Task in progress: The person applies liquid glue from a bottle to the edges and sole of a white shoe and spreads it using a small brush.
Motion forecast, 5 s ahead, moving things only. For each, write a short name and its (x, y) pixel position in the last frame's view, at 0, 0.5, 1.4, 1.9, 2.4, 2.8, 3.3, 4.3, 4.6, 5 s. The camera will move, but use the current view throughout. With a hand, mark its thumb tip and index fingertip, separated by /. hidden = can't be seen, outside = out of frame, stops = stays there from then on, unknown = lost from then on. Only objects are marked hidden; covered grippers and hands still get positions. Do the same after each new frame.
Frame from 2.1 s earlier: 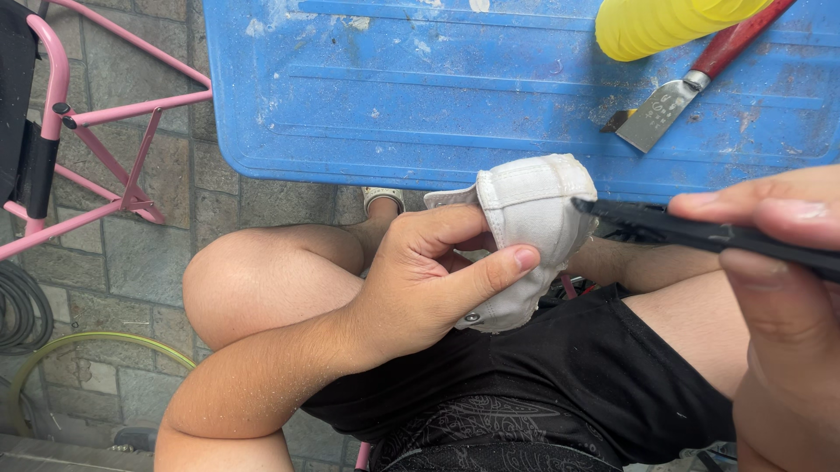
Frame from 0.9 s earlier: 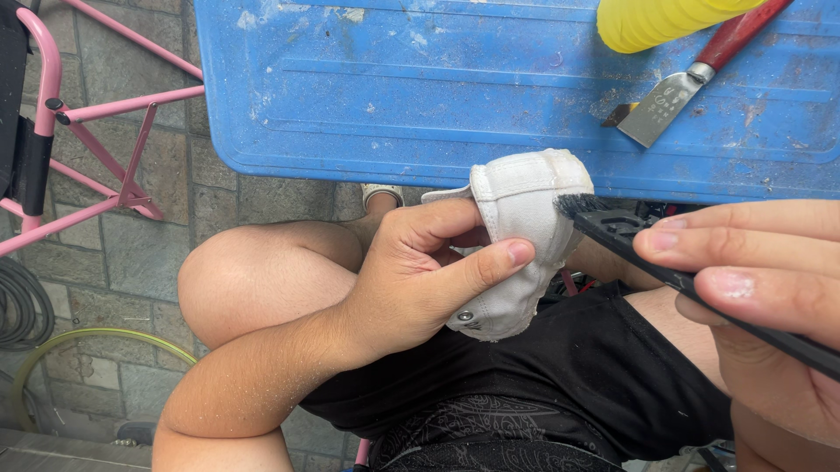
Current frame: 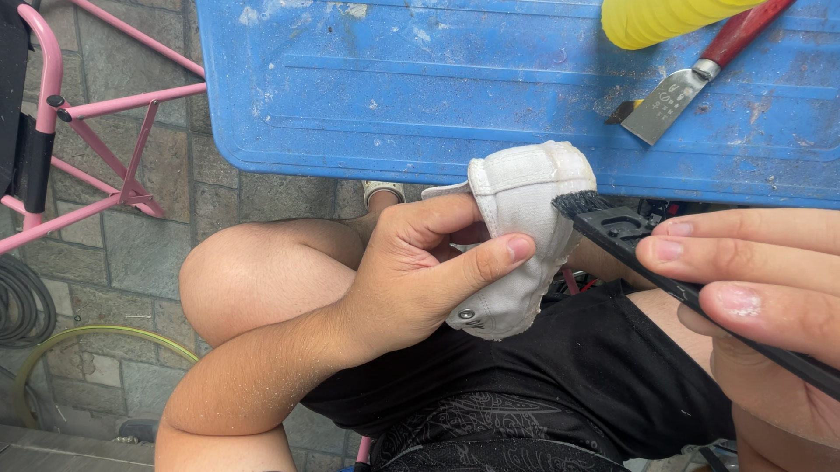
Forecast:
white canvas shoe: (528, 229) (525, 241) (514, 237) (526, 239) (525, 240) (526, 244) (522, 251) (521, 243) (518, 244) (513, 242)
small black brush: (696, 294) (696, 318) (695, 284) (699, 258) (687, 269) (689, 283) (684, 301) (681, 325) (674, 337) (666, 346)
left hand: (515, 252)/(536, 214) (513, 241)/(533, 202) (485, 202)/(508, 176) (508, 226)/(527, 204) (506, 229)/(527, 217) (503, 229)/(524, 217) (503, 228)/(525, 216) (498, 224)/(521, 210) (496, 221)/(519, 211) (493, 214)/(515, 206)
right hand: (689, 287)/(716, 282) (653, 294)/(708, 285) (675, 280)/(697, 251) (704, 263)/(725, 244) (694, 270)/(725, 257) (687, 283)/(721, 277) (673, 300)/(709, 286) (655, 321)/(712, 311) (645, 335)/(692, 323) (656, 348)/(686, 333)

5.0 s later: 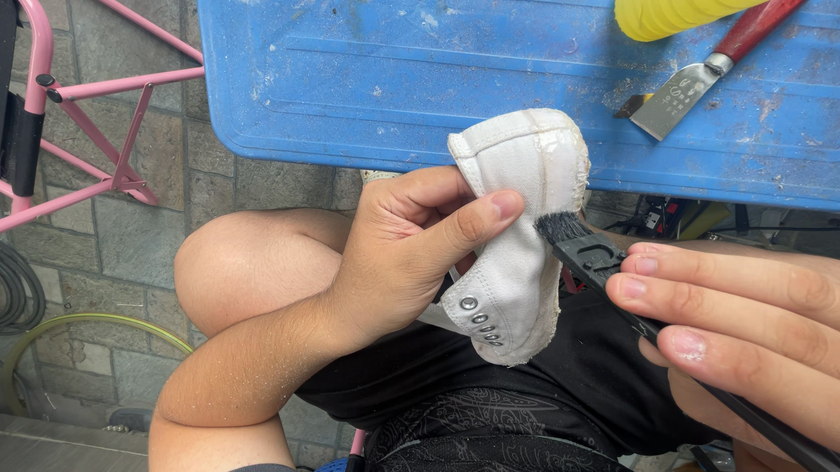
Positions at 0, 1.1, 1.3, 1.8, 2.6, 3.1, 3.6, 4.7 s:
white canvas shoe: (521, 235) (483, 177) (457, 144) (410, 173) (326, 209) (304, 202) (415, 182) (536, 205)
small black brush: (676, 344) (780, 196) (795, 166) (674, 111) (636, 97) (646, 80) (653, 74) hidden
yellow glue bottle: (680, 10) (680, 10) (680, 10) (680, 10) (680, 10) outside outside (775, 179)
left hand: (501, 205)/(523, 198) (464, 252)/(471, 180) (440, 220)/(450, 205) (362, 178)/(380, 131) (217, 156)/(307, 65) (241, 160)/(312, 87) (340, 154)/(377, 114) (523, 242)/(542, 163)
right hand: (663, 345)/(698, 330) outside/(817, 206) outside/(825, 144) (720, 58)/(700, 86) outside/(629, 17) outside outside outside/(813, 114)

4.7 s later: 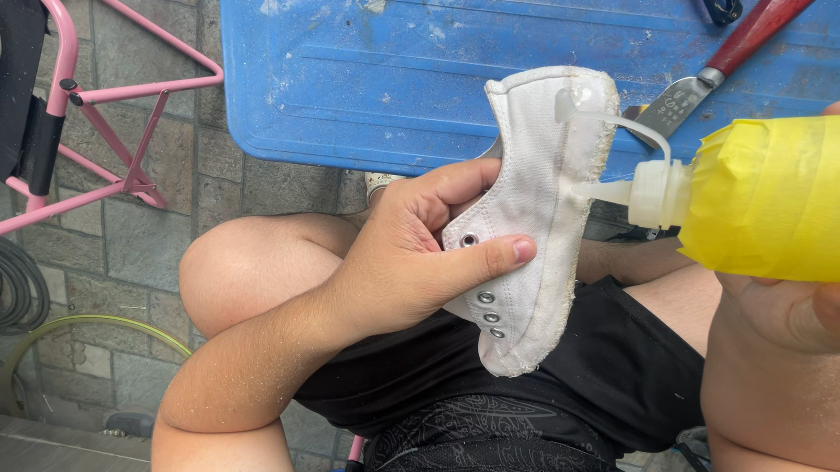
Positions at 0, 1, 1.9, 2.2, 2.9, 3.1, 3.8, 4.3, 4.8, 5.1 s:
white canvas shoe: (538, 216) (530, 210) (523, 215) (516, 212) (513, 207) (507, 204) (504, 199) (528, 211) stops
small black brush: hidden hidden hidden hidden (664, 137) (656, 122) (738, 176) (712, 242) (710, 252) (709, 251)
yellow glue bottle: (761, 197) (746, 241) (730, 301) (726, 331) (714, 45) (713, 35) (695, 55) stops
left hand: (526, 252)/(543, 176) (518, 242)/(535, 164) (509, 237)/(521, 153) (505, 225)/(519, 145) (501, 234)/(513, 161) (497, 234)/(510, 162) (492, 235)/(508, 154) (513, 249)/(523, 167) (514, 252)/(519, 173) (516, 255)/(523, 178)
right hand: outside/(800, 135) (799, 306)/(793, 199) (747, 304)/(739, 252) (771, 317)/(745, 252) (763, 36)/(672, 46) (760, 28)/(648, 46) outside/(733, 165) (703, 286)/(730, 225) (688, 277)/(741, 234) (679, 267)/(741, 237)

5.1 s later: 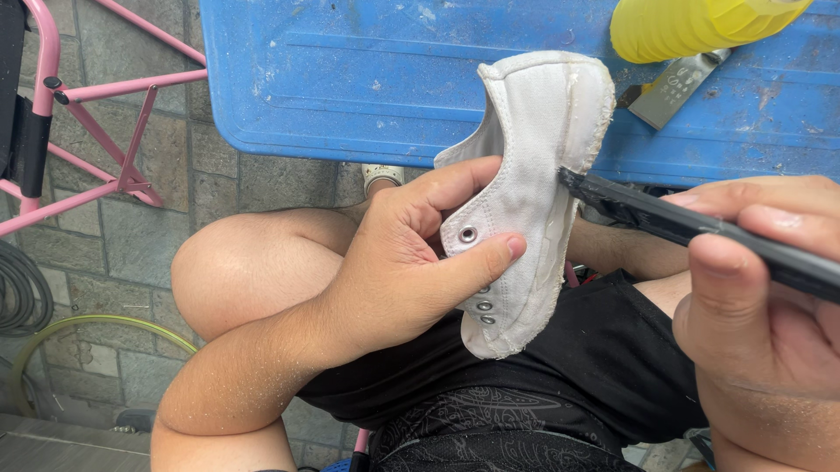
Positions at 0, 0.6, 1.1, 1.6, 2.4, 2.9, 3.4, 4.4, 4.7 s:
small black brush: (715, 235) (695, 286) (691, 305) (723, 226) (698, 258) (686, 297) (694, 294) (679, 300) (693, 277)
right hand: (684, 253)/(749, 219) (640, 273)/(711, 260) (629, 287)/(692, 267) (715, 242)/(740, 224) (677, 270)/(734, 241) (660, 295)/(723, 268) (660, 299)/(729, 273) (653, 313)/(699, 290) (692, 292)/(711, 277)

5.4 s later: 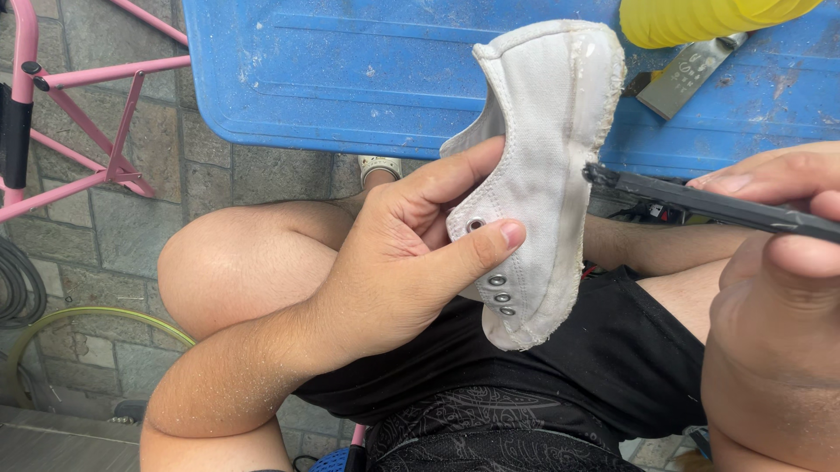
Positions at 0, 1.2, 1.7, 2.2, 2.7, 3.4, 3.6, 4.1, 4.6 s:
white canvas shoe: (538, 184) (535, 195) (538, 190) (538, 180) (532, 175) (525, 178) (527, 172) (523, 159) (537, 173)
small black brush: (728, 210) (708, 279) (704, 300) (700, 323) (688, 336) (702, 348) (689, 339) (651, 382) (756, 305)
left hand: (506, 233)/(514, 142) (505, 241)/(515, 148) (503, 242)/(514, 147) (505, 241)/(509, 150) (500, 231)/(504, 147) (492, 227)/(496, 137) (497, 224)/(498, 133) (492, 214)/(496, 127) (510, 248)/(517, 128)
right hand: (759, 257)/(761, 223) (680, 301)/(744, 264) (671, 324)/(743, 292) (667, 346)/(742, 313) (655, 350)/(722, 319) (680, 370)/(746, 331) (626, 340)/(713, 306) (618, 390)/(673, 373) outside/(812, 273)

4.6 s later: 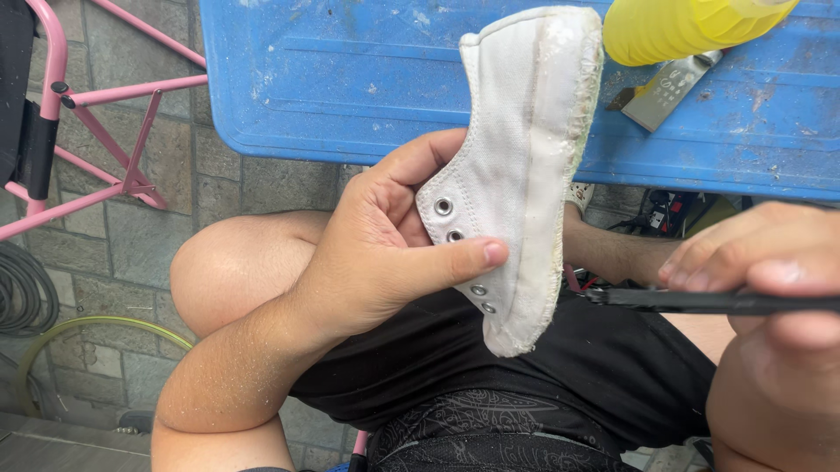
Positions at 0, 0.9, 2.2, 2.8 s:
white canvas shoe: (516, 181) (531, 192) (524, 208) (530, 211)
small black brush: (722, 302) (700, 329) (730, 325) (738, 296)
left hand: (492, 248)/(499, 142) (508, 252)/(523, 159) (498, 259)/(514, 175) (502, 262)/(520, 178)
right hand: (809, 326)/(769, 270) (669, 318)/(685, 296) (722, 313)/(706, 299) (702, 271)/(725, 277)

